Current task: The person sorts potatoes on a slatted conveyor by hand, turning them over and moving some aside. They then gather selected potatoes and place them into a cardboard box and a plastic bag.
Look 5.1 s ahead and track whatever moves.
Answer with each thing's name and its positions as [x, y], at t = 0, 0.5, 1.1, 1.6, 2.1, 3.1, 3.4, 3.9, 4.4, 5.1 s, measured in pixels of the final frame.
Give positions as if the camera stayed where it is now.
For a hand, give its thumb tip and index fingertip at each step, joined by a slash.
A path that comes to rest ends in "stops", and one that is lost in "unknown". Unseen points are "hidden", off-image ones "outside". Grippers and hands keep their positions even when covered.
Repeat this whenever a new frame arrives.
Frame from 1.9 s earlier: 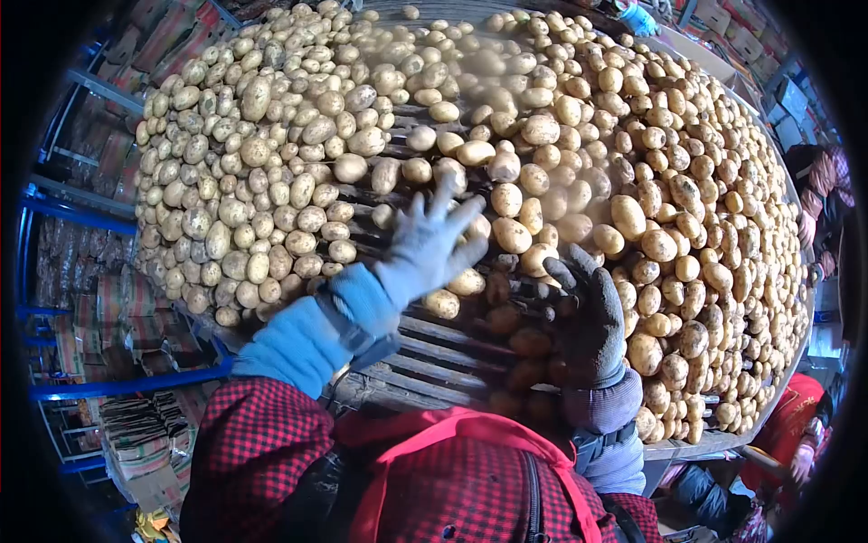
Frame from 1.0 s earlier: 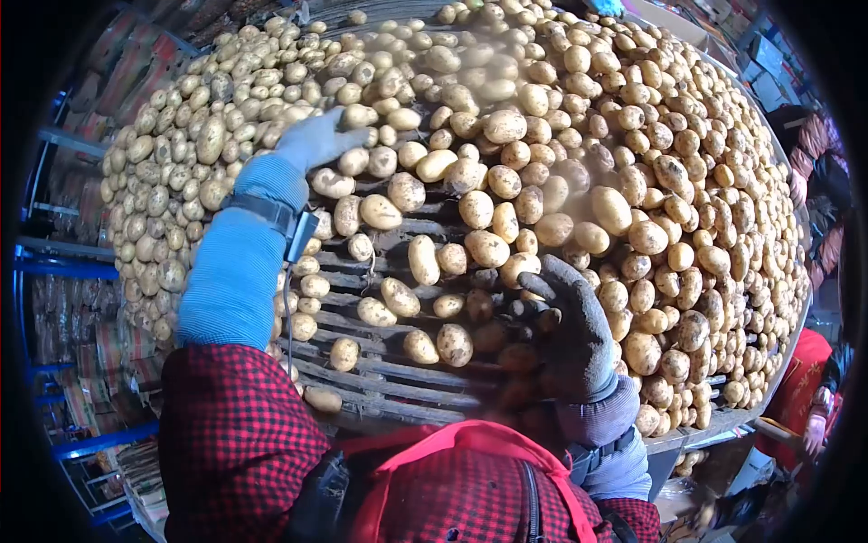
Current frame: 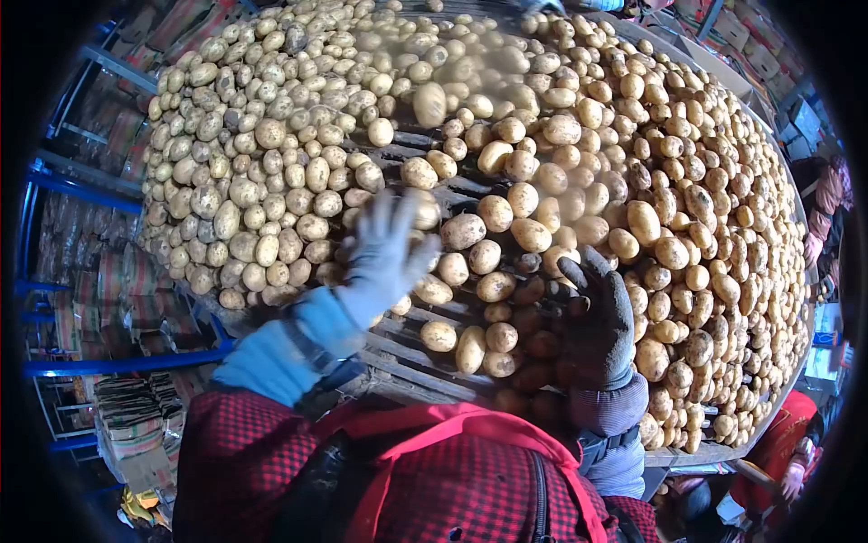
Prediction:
left hand: [433, 243]/[410, 193] [390, 145]/[391, 118] [385, 138]/[385, 118] [568, 284]/[585, 226] [469, 123]/[460, 104] [467, 155]/[473, 137] [470, 151]/[472, 134] [531, 134]/[521, 84] [407, 82]/[403, 54] [433, 101]/[425, 88]

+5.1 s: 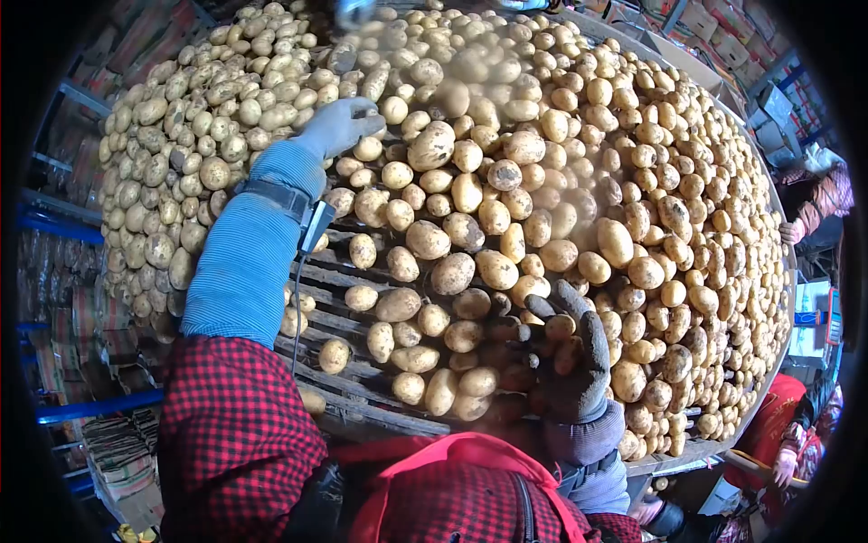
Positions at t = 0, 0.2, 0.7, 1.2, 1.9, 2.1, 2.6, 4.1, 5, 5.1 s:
small round potato: [559, 327] [560, 329] [561, 342] [561, 356] [557, 354] [557, 355] [553, 356] [540, 357] [556, 343] [557, 342]
small round yellow potato: hidden hidden hidden [572, 304] [568, 304] [568, 306] [567, 308] [549, 309] [570, 296] [570, 297]
plump yellow potato: hidden hidden hidden hidden [383, 132] [383, 132] [383, 132] [383, 132] [304, 197] [329, 187]
left hand: [383, 124]/[374, 108] [391, 137]/[391, 124] [560, 330]/[584, 283] [425, 223]/[407, 166] [445, 301]/[421, 249] [449, 362]/[455, 316] [347, 151]/[334, 119] [489, 307]/[492, 266] [320, 214]/[302, 167] [320, 226]/[306, 173]
right hand: [578, 321]/[557, 290] [581, 322]/[560, 286] [595, 325]/[557, 291] [610, 318]/[573, 287] [601, 323]/[568, 289] [608, 324]/[569, 289] [569, 338]/[568, 292] [593, 324]/[557, 289] [579, 338]/[573, 294] [579, 337]/[571, 294]

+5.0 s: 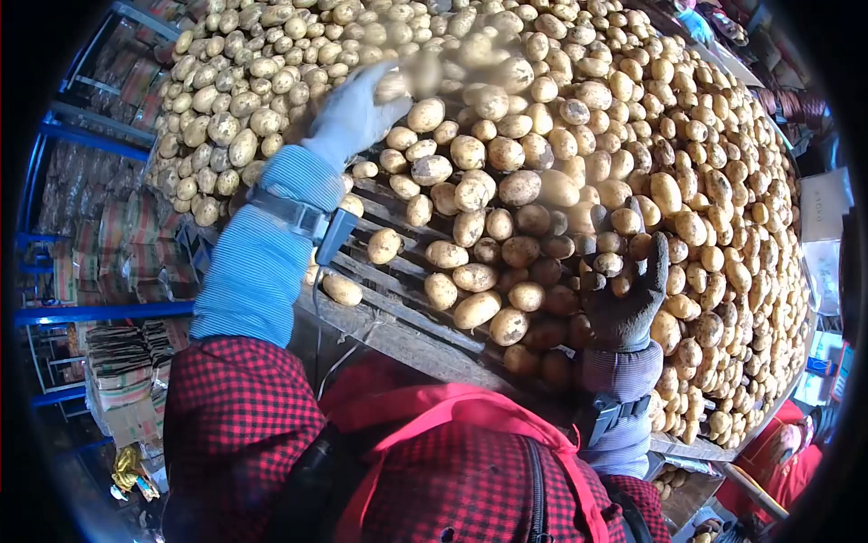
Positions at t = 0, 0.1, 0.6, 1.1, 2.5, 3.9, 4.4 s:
small round yellow potato: [625, 220] [626, 221] [643, 248] [645, 252] hidden hidden hidden
plump yellow potato: [392, 88] [423, 76] hidden hidden hidden hidden hidden
left hand: [404, 104]/[395, 64] [410, 103]/[403, 62] [371, 180]/[376, 151] [606, 233]/[609, 192] [561, 237]/[565, 222] [583, 232]/[578, 198] [569, 218]/[567, 183]
right hand: [633, 254]/[626, 225] [633, 253]/[625, 225] [676, 252]/[639, 207] [674, 246]/[634, 206] [703, 270]/[679, 228] outside outside

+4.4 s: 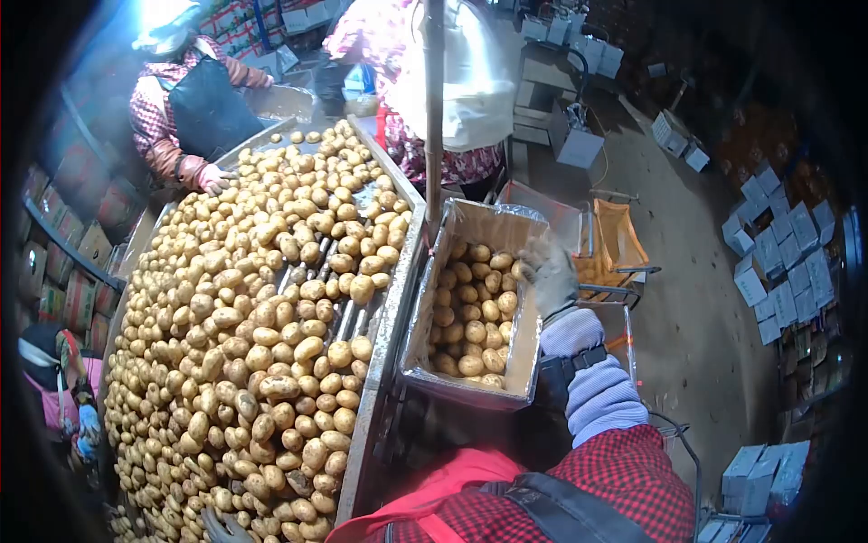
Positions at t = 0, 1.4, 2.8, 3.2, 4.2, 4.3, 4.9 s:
small blemished potato: hidden hidden [178, 438] [442, 411] hidden hidden hidden
left hand: [226, 514]/[212, 508] outside outside outside outside outside [276, 524]/[233, 485]
right hand: [554, 240]/[545, 233] [205, 506]/[186, 491] [170, 442]/[162, 415] [440, 401]/[427, 379] [625, 383]/[639, 372] [587, 345]/[600, 326] [299, 490]/[261, 454]

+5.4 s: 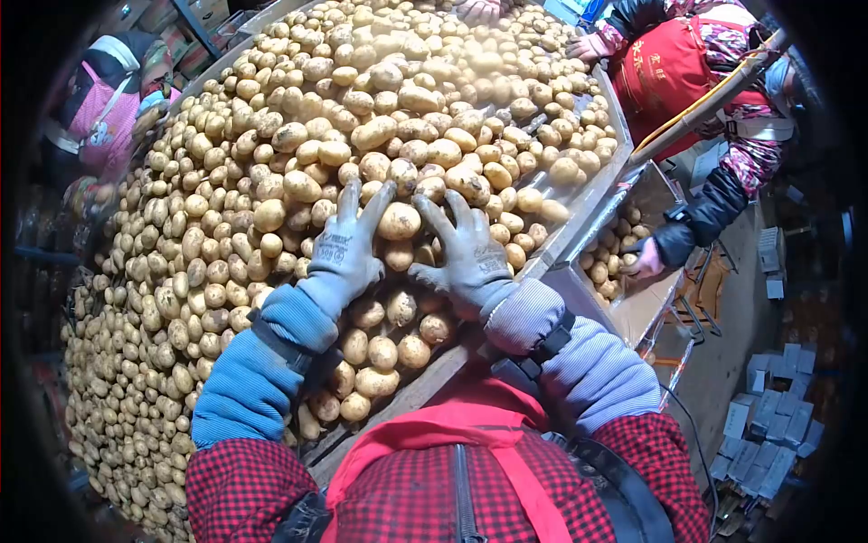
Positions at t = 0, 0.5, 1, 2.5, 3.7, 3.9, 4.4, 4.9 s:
left hand: [367, 254]/[386, 184] [396, 163]/[410, 114] [412, 104]/[427, 65] [194, 410]/[160, 403] [267, 326]/[236, 303] [286, 302]/[240, 285] [317, 212]/[272, 170] [271, 453]/[226, 426]
right hand: [420, 270]/[422, 199] [441, 205]/[457, 139] [449, 135]/[467, 91] [136, 347]/[133, 332] [193, 343]/[206, 319] [210, 255]/[216, 252] [319, 106]/[313, 109] [372, 227]/[360, 165]

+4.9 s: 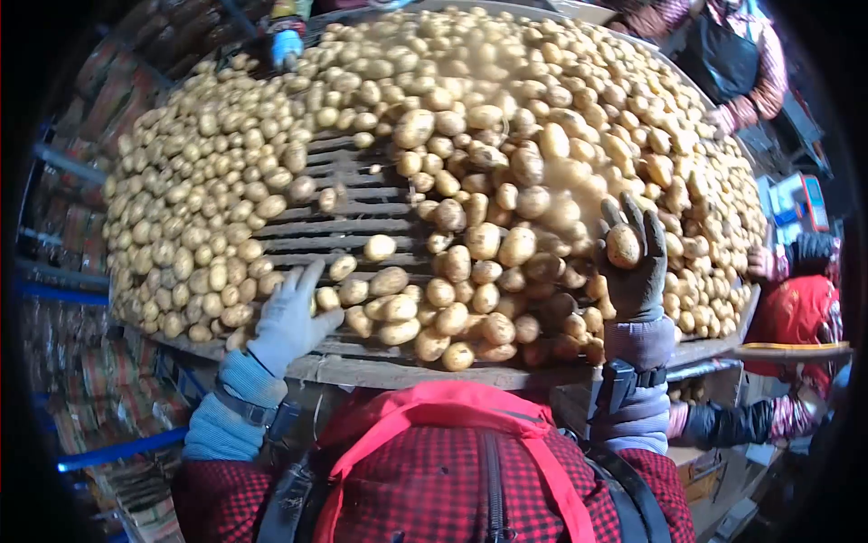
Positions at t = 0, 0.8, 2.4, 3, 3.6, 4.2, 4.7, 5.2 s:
round tan potato: [623, 246] [559, 262] [657, 371] hidden hidden hidden hidden hidden
oblong dark-spotted potato: hidden hidden hidden hidden [649, 401] [634, 511] hidden hidden
left hand: [336, 317]/[319, 260] [311, 157]/[291, 132] [433, 144]/[430, 111] [431, 132]/[420, 97] [551, 231]/[568, 195] [552, 230]/[571, 198] [508, 241]/[521, 192] [433, 317]/[426, 243]
right hand: [602, 243]/[637, 201] [567, 244]/[581, 210] [691, 350]/[680, 326] [702, 397]/[703, 386] [679, 404]/[673, 373] [632, 526]/[631, 514] [684, 403]/[687, 376] [639, 339]/[641, 315]

